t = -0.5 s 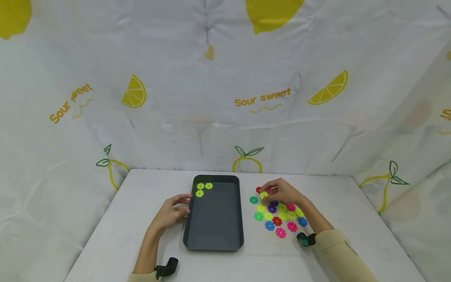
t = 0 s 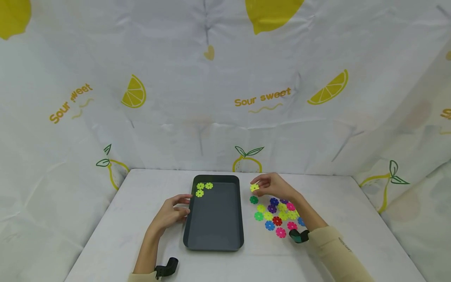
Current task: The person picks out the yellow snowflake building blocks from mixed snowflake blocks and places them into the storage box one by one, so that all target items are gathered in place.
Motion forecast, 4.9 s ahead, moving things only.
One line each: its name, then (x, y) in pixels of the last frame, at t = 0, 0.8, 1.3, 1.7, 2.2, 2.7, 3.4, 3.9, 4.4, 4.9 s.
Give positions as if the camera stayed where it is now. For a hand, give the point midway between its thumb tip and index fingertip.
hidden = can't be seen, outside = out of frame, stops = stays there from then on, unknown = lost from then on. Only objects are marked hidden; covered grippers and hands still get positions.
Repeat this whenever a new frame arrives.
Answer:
yellow snowflake block: (254, 187) (227, 182) (211, 183) (202, 188) (199, 197) (198, 199) stops
right hand: (258, 190) (231, 185) (215, 186) (206, 191) (203, 198) (202, 202) (202, 203) (204, 199) (211, 189) (232, 181)

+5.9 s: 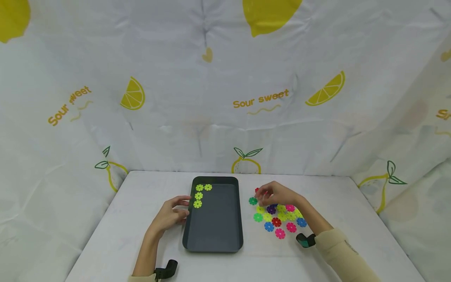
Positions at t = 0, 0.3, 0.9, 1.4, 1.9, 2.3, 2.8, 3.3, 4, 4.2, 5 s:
yellow snowflake block: (260, 209) (260, 209) (260, 207) (260, 207) (260, 208) (260, 207) (260, 206) (261, 206) (254, 191) (249, 188) (216, 192)
right hand: (264, 203) (265, 209) (265, 209) (265, 210) (265, 209) (265, 209) (266, 209) (267, 206) (259, 191) (253, 190) (220, 196)

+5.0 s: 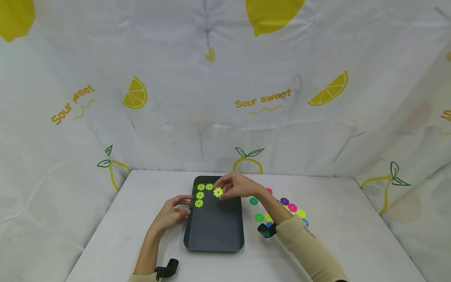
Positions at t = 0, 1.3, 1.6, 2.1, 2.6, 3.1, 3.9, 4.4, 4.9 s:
yellow snowflake block: (218, 192) (198, 210) (199, 214) stops
right hand: (222, 195) (202, 212) (203, 214) (204, 213) (204, 207) (217, 200) (253, 203) (272, 216) (273, 218)

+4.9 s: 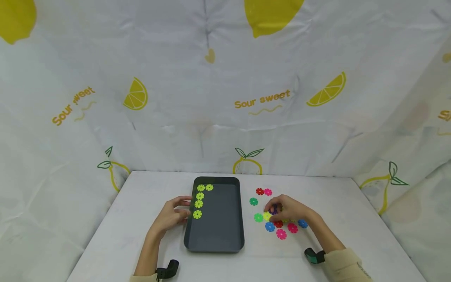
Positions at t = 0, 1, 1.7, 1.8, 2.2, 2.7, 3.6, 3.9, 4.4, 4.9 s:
yellow snowflake block: (268, 216) (267, 215) (267, 210) (265, 208) (250, 202) (226, 203) (200, 208) (199, 216) (197, 223) (196, 224)
right hand: (273, 218) (273, 218) (273, 212) (271, 210) (256, 205) (232, 205) (205, 211) (204, 216) (202, 223) (202, 222)

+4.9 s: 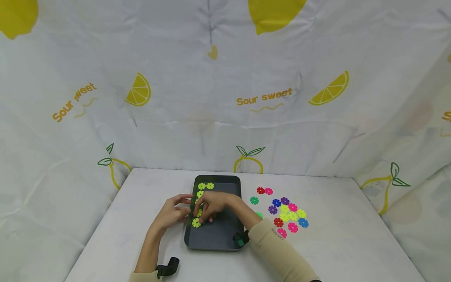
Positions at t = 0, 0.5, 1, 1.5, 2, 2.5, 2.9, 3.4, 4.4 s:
yellow snowflake block: (285, 208) (285, 208) (285, 208) (285, 208) (285, 208) (285, 208) (284, 208) (285, 208) (276, 199)
right hand: (202, 221) (207, 216) (230, 203) (258, 200) (282, 204) (289, 209) (289, 210) (290, 210) (281, 201)

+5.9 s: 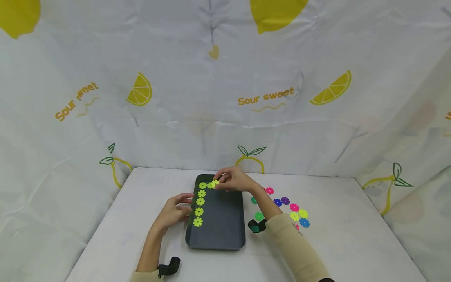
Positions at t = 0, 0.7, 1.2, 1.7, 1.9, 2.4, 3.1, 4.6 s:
yellow snowflake block: (214, 183) (211, 190) stops
right hand: (220, 185) (215, 191) (215, 193) (216, 191) (217, 188) (230, 184) (264, 190) (289, 219)

